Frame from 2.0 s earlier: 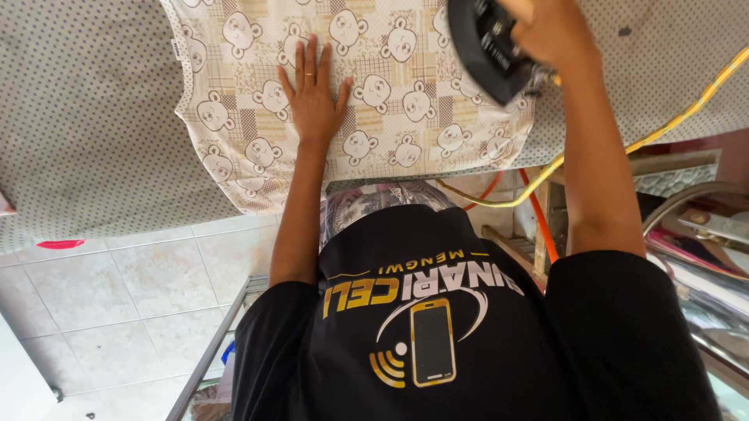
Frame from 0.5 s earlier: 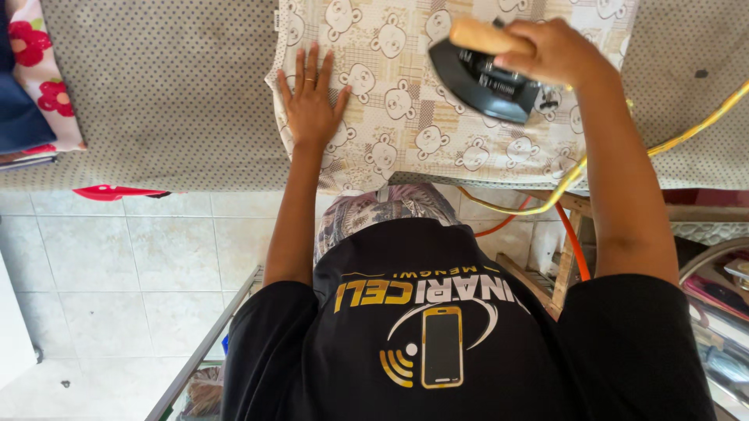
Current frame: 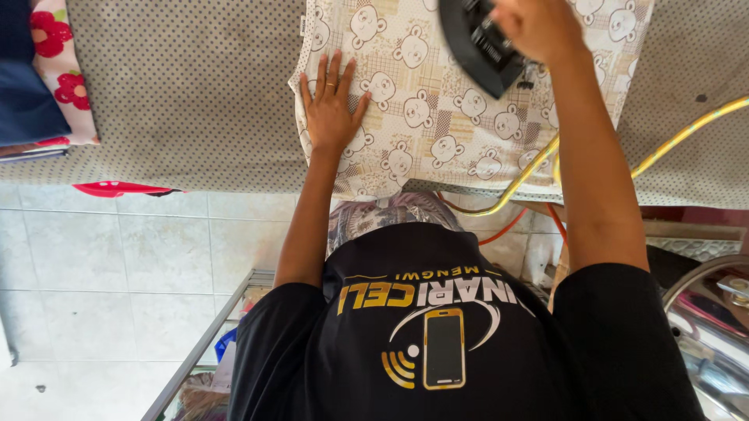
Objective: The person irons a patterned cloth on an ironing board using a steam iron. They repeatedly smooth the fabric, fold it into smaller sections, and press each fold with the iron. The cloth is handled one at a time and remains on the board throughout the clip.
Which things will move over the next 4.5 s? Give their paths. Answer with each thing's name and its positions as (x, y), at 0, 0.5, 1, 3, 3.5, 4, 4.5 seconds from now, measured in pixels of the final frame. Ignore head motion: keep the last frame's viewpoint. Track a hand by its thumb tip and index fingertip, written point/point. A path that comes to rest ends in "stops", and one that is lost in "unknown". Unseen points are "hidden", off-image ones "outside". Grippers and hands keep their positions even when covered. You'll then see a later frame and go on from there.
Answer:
black steam iron with wooden handle: (485, 37) (436, 42) (406, 113) (566, 91) (590, 21) outside outside
left hand: (367, 92)/(351, 59) (359, 85)/(340, 55) (294, 91)/(263, 74) (438, 102)/(425, 59) (440, 67)/(420, 47) (426, 15)/outside (426, 17)/outside
right hand: (488, 11)/(504, 20) (446, 14)/(458, 10) (430, 106)/(421, 73) (599, 84)/(620, 58) (627, 1)/outside outside outside

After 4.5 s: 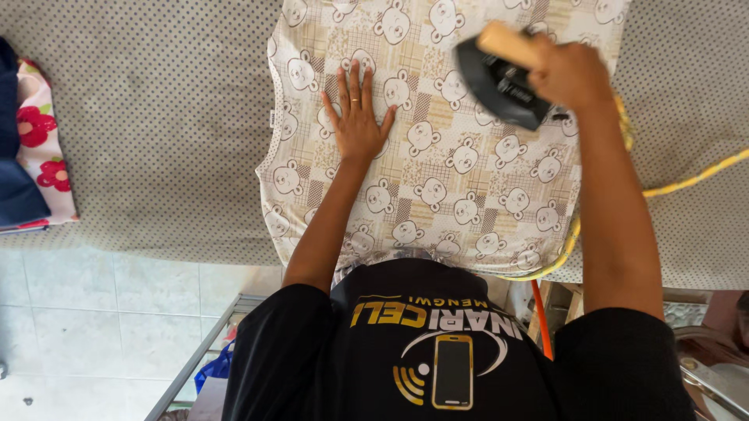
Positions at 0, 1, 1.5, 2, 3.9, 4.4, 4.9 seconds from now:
black steam iron with wooden handle: (503, 77) (498, 67) (568, 114) (660, 133) stops
beige bear-print shirt: (433, 123) (433, 123) (433, 123) (433, 123) hidden (441, 84) (442, 145)
left hand: (394, 105)/(365, 68) (379, 105)/(358, 70) (377, 106)/(356, 71) (325, 30)/outside unknown
right hand: (536, 71)/(545, 43) (523, 56)/(544, 15) (598, 112)/(633, 82) (691, 111)/(747, 90) unknown

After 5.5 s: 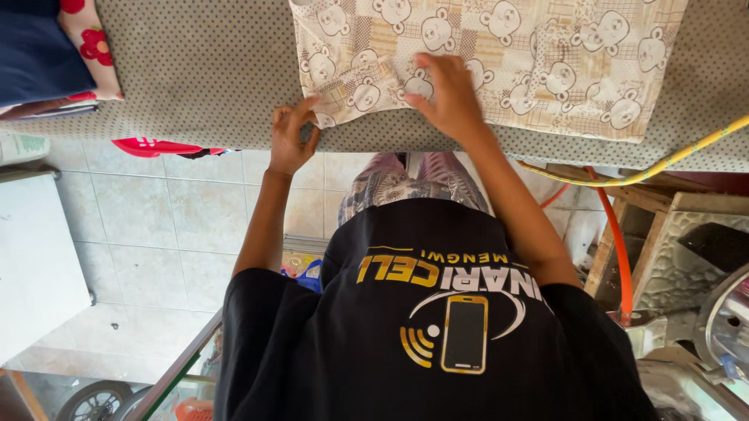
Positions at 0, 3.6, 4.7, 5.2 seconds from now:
beige bear-print shirt: (480, 53) outside stops
left hand: (315, 125)/(317, 98) outside outside outside
right hand: (410, 99)/(418, 61) outside outside outside

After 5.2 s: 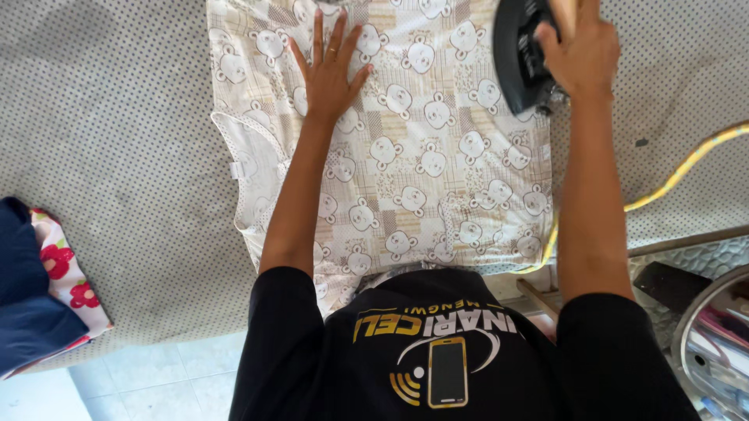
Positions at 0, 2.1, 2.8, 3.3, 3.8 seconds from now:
black steam iron with wooden handle: (529, 49) (490, 110) (503, 157) (512, 192) (510, 217)
beige bear-print shirt: (392, 134) (392, 134) (392, 134) (383, 195) (386, 194)
left hand: (374, 59)/(357, 18) (373, 122)/(350, 88) (469, 260)/(479, 244) (474, 265)/(480, 257) (379, 220)/(353, 180)
right hand: (544, 35)/(578, 9) (496, 112)/(511, 91) unknown

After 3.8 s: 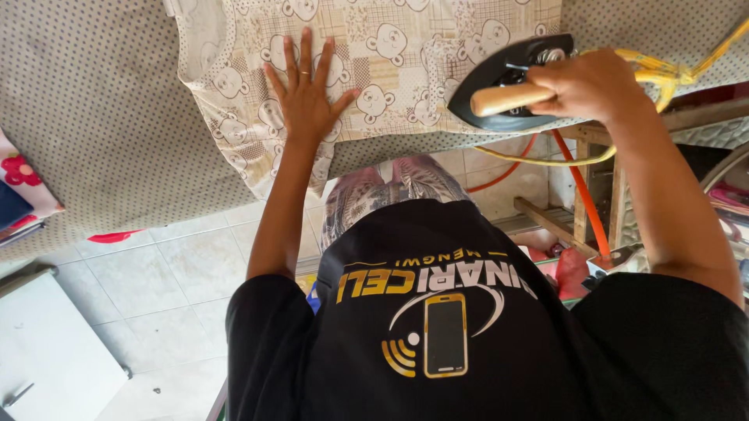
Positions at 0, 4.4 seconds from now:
black steam iron with wooden handle: (513, 87) outside
left hand: (361, 91)/(329, 42) outside
right hand: (536, 106)/(544, 83) outside

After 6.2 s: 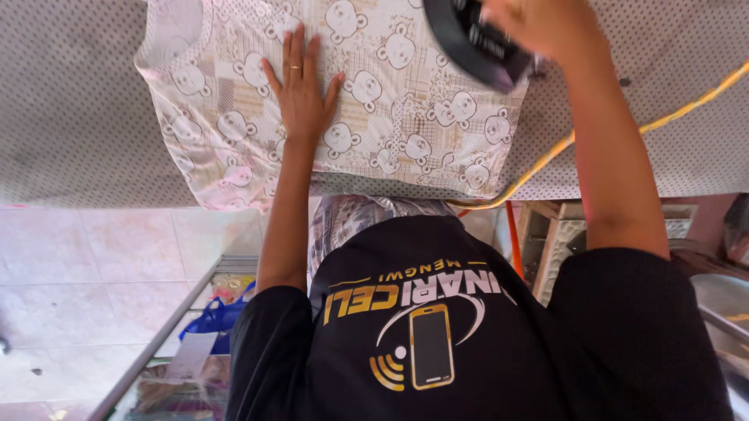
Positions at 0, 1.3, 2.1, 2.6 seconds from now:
black steam iron with wooden handle: hidden (446, 50) (375, 43) (307, 66)
left hand: (340, 74)/(313, 38) (224, 98)/(175, 91) (210, 93)/(187, 99) (195, 76)/(185, 84)

